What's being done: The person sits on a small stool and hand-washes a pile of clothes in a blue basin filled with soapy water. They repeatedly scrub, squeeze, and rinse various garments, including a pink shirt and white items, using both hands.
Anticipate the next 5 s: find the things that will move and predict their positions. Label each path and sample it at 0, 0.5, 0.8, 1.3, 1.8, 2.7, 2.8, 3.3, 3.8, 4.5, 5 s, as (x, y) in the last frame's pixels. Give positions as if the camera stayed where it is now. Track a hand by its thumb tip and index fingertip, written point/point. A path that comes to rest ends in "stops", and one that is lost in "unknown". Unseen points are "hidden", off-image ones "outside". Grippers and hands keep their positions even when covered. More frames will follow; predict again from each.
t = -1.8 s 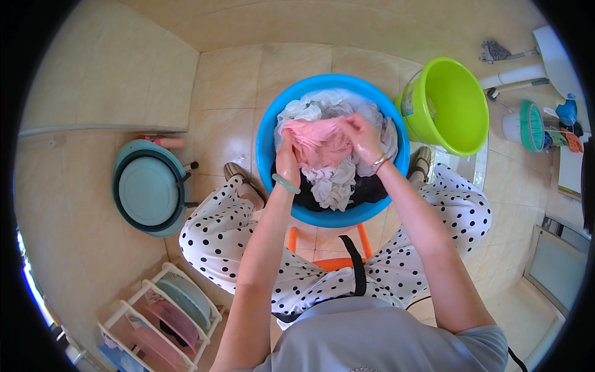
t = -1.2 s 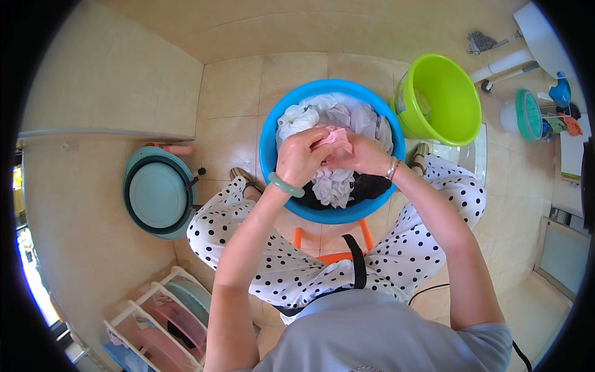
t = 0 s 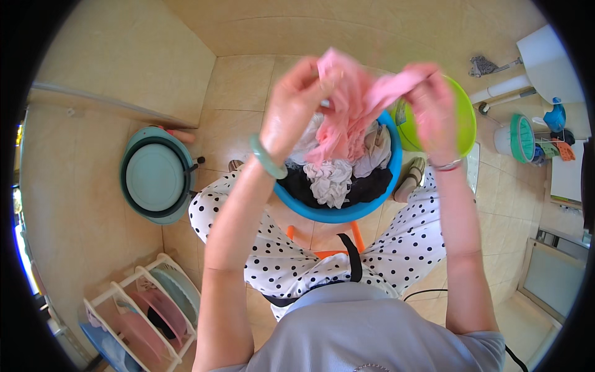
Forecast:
pink garment: (348, 104) (338, 140) (340, 151) (355, 162) (345, 163) (348, 152) (349, 152) (351, 137) (344, 144) (342, 166) (341, 165)
left hand: (338, 76)/(342, 78) (352, 154)/(357, 154) (327, 143)/(352, 139) (335, 155)/(348, 152) (342, 155)/(352, 153) (328, 153)/(364, 154) (339, 154)/(366, 158) (370, 169)/(365, 168) (361, 173)/(346, 156) (339, 137)/(351, 142) (338, 136)/(352, 142)
right hand: (416, 82)/(412, 74) (362, 157)/(366, 146) (361, 181)/(363, 175) (397, 163)/(398, 162) (352, 135)/(352, 139) (364, 136)/(340, 132) (362, 131)/(341, 132) (344, 135)/(341, 130) (335, 146)/(343, 144) (360, 121)/(345, 130) (356, 131)/(344, 126)

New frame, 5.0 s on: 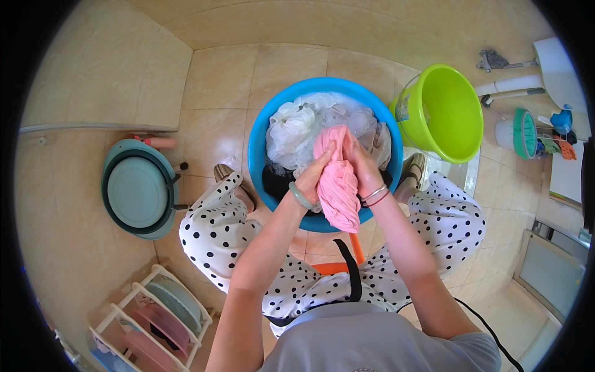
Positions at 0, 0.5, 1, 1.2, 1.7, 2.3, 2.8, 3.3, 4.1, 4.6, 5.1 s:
pink garment: (337, 178) (345, 182) (353, 185) (352, 187) (350, 175) (337, 168) (346, 147) (432, 124) (444, 126) (433, 127) (433, 127)
white garment with black lettering: (298, 184) (298, 184) (298, 184) (298, 184) (298, 184) (298, 184) (298, 184) (298, 184) (298, 184) (337, 185) (332, 172)
left hand: (334, 147)/(349, 150) (341, 147)/(363, 156) (351, 153)/(377, 161) (369, 163)/(378, 167) (373, 177)/(368, 163) (352, 168)/(336, 148) (314, 135)/(302, 125) (412, 113)/(406, 107) (456, 101)/(447, 94) (325, 167)/(325, 168) (338, 178)/(336, 162)
right hand: (354, 137)/(339, 130) (378, 129)/(345, 117) (367, 134)/(356, 129) (349, 132)/(335, 124) (331, 132)/(328, 143) (328, 125)/(326, 137) (357, 151)/(359, 127) (456, 120)/(458, 104) (472, 123)/(473, 118) (343, 174)/(348, 176) (353, 147)/(349, 145)

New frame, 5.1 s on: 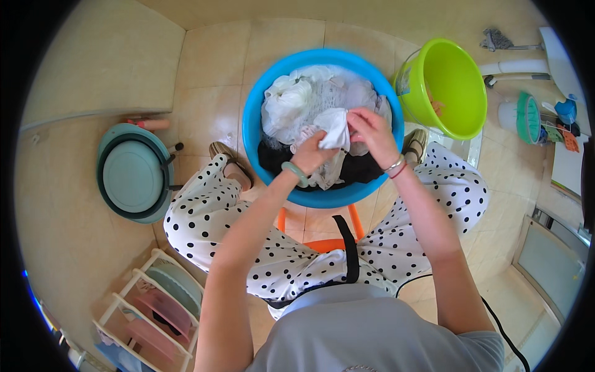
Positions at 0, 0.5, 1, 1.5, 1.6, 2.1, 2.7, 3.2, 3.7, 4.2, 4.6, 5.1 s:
white garment with black lettering: (330, 138) (342, 139) (347, 119) (331, 136) (349, 120) (326, 113) (337, 109) (342, 136) (339, 127) (351, 127) (339, 112) (350, 120)
left hand: (337, 152)/(336, 135) (305, 104)/(326, 99) (296, 93)/(313, 95) (337, 109)/(347, 112) (322, 109)/(333, 113) (293, 80)/(319, 79) (281, 78)/(297, 79) (331, 108)/(342, 117) (321, 112)/(330, 116) (321, 114)/(309, 95) (310, 88)/(311, 85) (311, 93)/(325, 98)
right hand: (353, 118)/(350, 117) (359, 117)/(351, 117) (377, 98)/(375, 100) (346, 103)/(350, 116) (326, 123)/(332, 133) (339, 129)/(343, 121) (373, 93)/(364, 97) (335, 115)/(339, 121) (310, 136)/(318, 143) (356, 103)/(350, 109) (348, 126)/(350, 108) (312, 139)/(313, 123)

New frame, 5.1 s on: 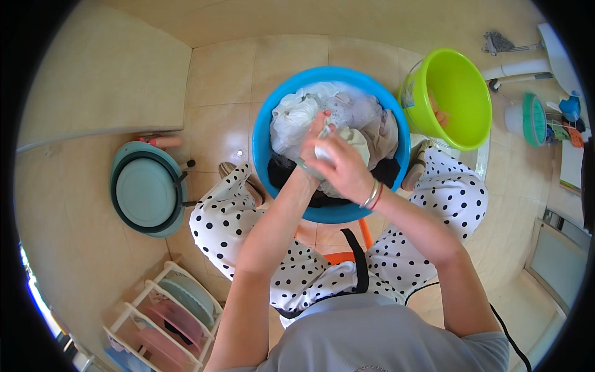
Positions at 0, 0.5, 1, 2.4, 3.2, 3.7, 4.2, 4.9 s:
white garment with black lettering: (346, 147) (347, 154) (333, 146) (344, 133) (313, 126) (345, 139) (332, 136) (346, 154)
left hand: (311, 114)/(326, 117) (310, 135)/(319, 141) (312, 138)/(325, 144) (314, 129)/(317, 128) (290, 103)/(302, 95) (330, 155)/(315, 109) (308, 112)/(314, 117) (322, 136)/(335, 141)
right hand: (313, 161)/(314, 146) (314, 156)/(314, 151) (315, 148)/(317, 149) (386, 102)/(382, 102) (352, 135)/(351, 131) (361, 130)/(348, 124) (356, 139)/(361, 127) (320, 156)/(323, 157)

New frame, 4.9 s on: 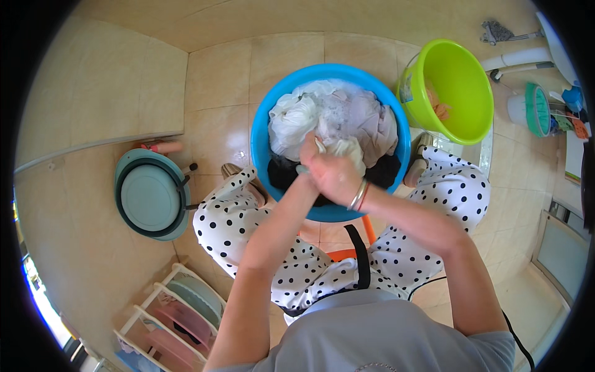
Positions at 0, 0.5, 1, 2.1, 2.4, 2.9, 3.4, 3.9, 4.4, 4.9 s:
white garment with black lettering: (344, 153) (334, 153) (335, 145) (331, 150) (333, 140) (329, 148) (333, 157) (324, 149) (338, 135) (332, 158)
left hand: (320, 135)/(333, 140) (312, 148)/(323, 144) (322, 138)/(339, 140) (313, 125)/(328, 122) (301, 118)/(313, 122) (315, 121)/(322, 125) (319, 124)/(329, 133) (337, 141)/(343, 141) (319, 110)/(325, 112) (321, 129)/(321, 128)
right hand: (317, 156)/(321, 156) (306, 163)/(312, 161) (325, 181)/(329, 179) (354, 129)/(353, 128) (356, 118)/(350, 128) (346, 131)/(348, 136) (315, 144)/(324, 144) (330, 128)/(333, 131) (346, 95)/(345, 106) (329, 126)/(327, 123)

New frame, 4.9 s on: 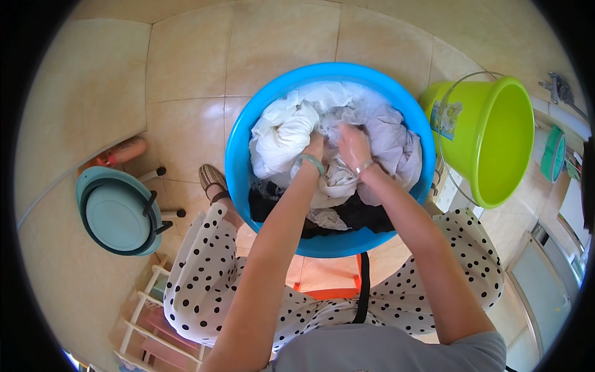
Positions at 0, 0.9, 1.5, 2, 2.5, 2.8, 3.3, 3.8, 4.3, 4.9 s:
white garment with black lettering: (335, 175) (317, 196) (328, 198) (338, 200) (339, 214) (355, 229) (353, 244) (361, 230) (351, 246) (355, 224)
left hand: (324, 131)/(325, 127) (337, 173)/(353, 166) (349, 170)/(362, 174) (366, 178)/(377, 180) (370, 189)/(385, 190) (356, 194)/(375, 189) (280, 167)/(321, 184) (322, 179)/(337, 191) (328, 172)/(347, 175) (350, 167)/(370, 172)
right hand: (339, 139)/(337, 135) (331, 170)/(335, 173) (353, 159)/(356, 166) (367, 152)/(370, 161) (375, 174)/(378, 175) (371, 186)/(380, 184) (397, 259)/(382, 245) (300, 276)/(311, 265) (326, 247)/(337, 239) (362, 179)/(368, 182)

